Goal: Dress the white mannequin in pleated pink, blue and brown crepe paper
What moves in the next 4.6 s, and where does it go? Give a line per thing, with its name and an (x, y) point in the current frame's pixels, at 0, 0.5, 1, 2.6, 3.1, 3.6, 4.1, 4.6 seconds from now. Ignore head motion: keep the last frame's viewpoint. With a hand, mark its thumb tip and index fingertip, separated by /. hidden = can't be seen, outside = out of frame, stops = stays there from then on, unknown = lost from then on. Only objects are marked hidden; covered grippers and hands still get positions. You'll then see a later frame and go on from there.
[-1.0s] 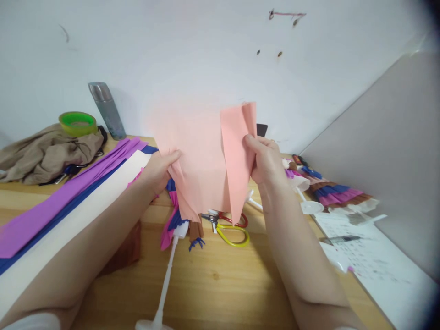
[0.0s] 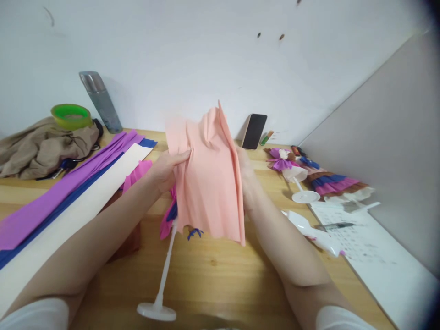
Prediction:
peach-pink crepe paper sheet: (208, 174) (203, 158) (209, 144) (193, 163) (188, 152) (179, 137) (168, 140) (177, 144)
left hand: (196, 153)/(198, 148) (183, 148)/(181, 143) (178, 143)/(179, 142) (176, 147)/(181, 137) (173, 139)/(178, 128) (149, 126)/(144, 109) (161, 152)/(162, 145) (161, 148)/(162, 139)
right hand: (216, 139)/(205, 138) (243, 126)/(235, 129) (260, 119)/(266, 133) unknown

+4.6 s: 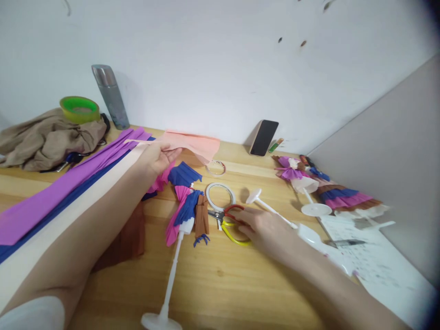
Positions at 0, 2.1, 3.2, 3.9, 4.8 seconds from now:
peach-pink crepe paper sheet: (187, 145) (187, 141) (204, 144) (204, 149) (205, 145)
scissors with yellow and red handles: (225, 219) (245, 146) (288, 135) stops
right hand: (243, 220)/(233, 218) (222, 146)/(235, 143) (261, 135)/(271, 131) (260, 140)/(270, 130) (262, 137)/(272, 130)

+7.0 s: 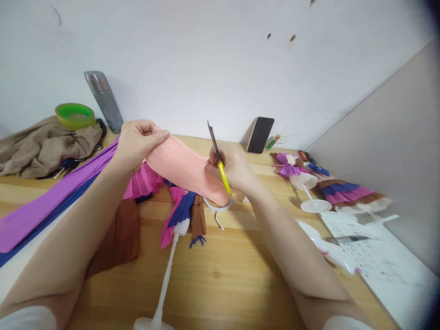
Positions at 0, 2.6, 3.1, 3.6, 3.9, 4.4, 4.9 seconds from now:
peach-pink crepe paper sheet: (187, 168) (209, 169) (207, 172) (200, 170) (202, 169) (197, 180) (196, 178)
scissors with yellow and red handles: (219, 161) (247, 144) (244, 147) (230, 153) (231, 151) (217, 168) (222, 170)
right hand: (212, 168)/(212, 164) (221, 161)/(228, 148) (221, 154)/(229, 144) (214, 163)/(216, 156) (221, 158)/(222, 153) (214, 169)/(212, 168) (223, 171)/(220, 173)

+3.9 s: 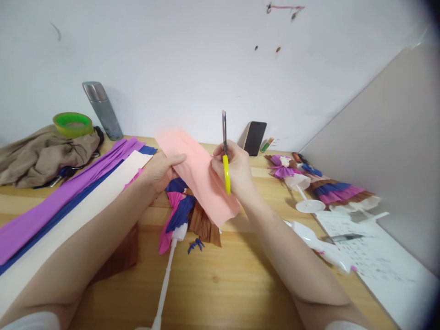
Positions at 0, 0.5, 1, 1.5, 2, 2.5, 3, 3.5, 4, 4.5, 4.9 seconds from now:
peach-pink crepe paper sheet: (198, 174) (194, 185) (193, 183) (200, 179) (194, 175) (193, 178) (190, 180) (192, 180) (193, 178) (197, 179) (197, 176)
scissors with yellow and red handles: (225, 156) (212, 173) (217, 174) (228, 164) (226, 167) (236, 164) (235, 165) (241, 164) (243, 162) stops
left hand: (189, 154)/(188, 151) (197, 166)/(202, 167) unknown
right hand: (216, 163)/(216, 158) (209, 173)/(207, 173) (218, 176)/(215, 177) (219, 174)/(218, 170) (215, 178)/(220, 169) (225, 174)/(228, 169) (221, 181)/(229, 171) (231, 180)/(230, 172) (231, 176)/(234, 169) stops

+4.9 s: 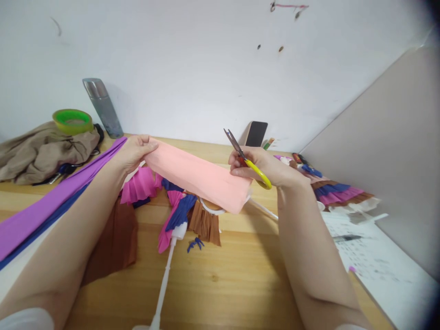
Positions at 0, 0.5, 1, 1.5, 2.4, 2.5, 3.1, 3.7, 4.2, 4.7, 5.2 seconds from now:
scissors with yellow and red handles: (246, 160) (244, 161) (244, 162) (242, 163) (230, 163) (232, 161) (225, 165) (233, 162) (224, 168) (231, 161) (229, 164)
left hand: (161, 147)/(159, 149) (162, 151)/(160, 152) (160, 151)/(156, 154) (159, 147)/(152, 150) (155, 143)/(150, 148) (155, 143)/(150, 147) (152, 142)/(148, 148) (153, 143)/(148, 148) (151, 143)/(144, 147) (152, 144)/(146, 148) (154, 145)/(148, 150)
right hand: (232, 173)/(234, 166) (231, 174)/(232, 167) (231, 175)/(230, 168) (228, 182)/(230, 166) (219, 174)/(223, 168) (218, 173)/(222, 166) (217, 173)/(216, 164) (220, 172)/(223, 167) (216, 180)/(219, 170) (222, 168)/(224, 164) (220, 171)/(221, 165)

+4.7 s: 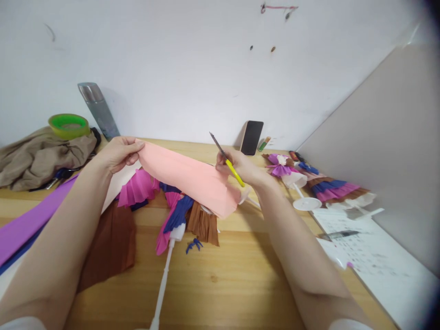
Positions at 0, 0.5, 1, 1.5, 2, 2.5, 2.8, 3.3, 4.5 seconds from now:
peach-pink crepe paper sheet: (189, 176) (190, 178) (192, 180) (192, 184) (190, 183) (190, 182) (190, 183) (189, 184) (193, 178)
scissors with yellow and red handles: (228, 161) (225, 164) (226, 165) (221, 166) (232, 169) (226, 168) (221, 169) (219, 169) (232, 156)
left hand: (148, 147)/(143, 151) (150, 147)/(144, 153) (160, 153)/(160, 141) (196, 180)/(196, 177) (193, 172)/(189, 180) (193, 169)/(185, 177) (193, 168)/(189, 176) (192, 168)/(181, 177) (180, 168)/(173, 172)
right hand: (218, 169)/(221, 165) (217, 171)/(218, 166) (216, 172)/(218, 169) (206, 182)/(209, 172) (215, 188)/(227, 172) (210, 175)/(218, 168) (210, 174)/(216, 170) (208, 173)/(213, 171) (215, 165)/(224, 160)

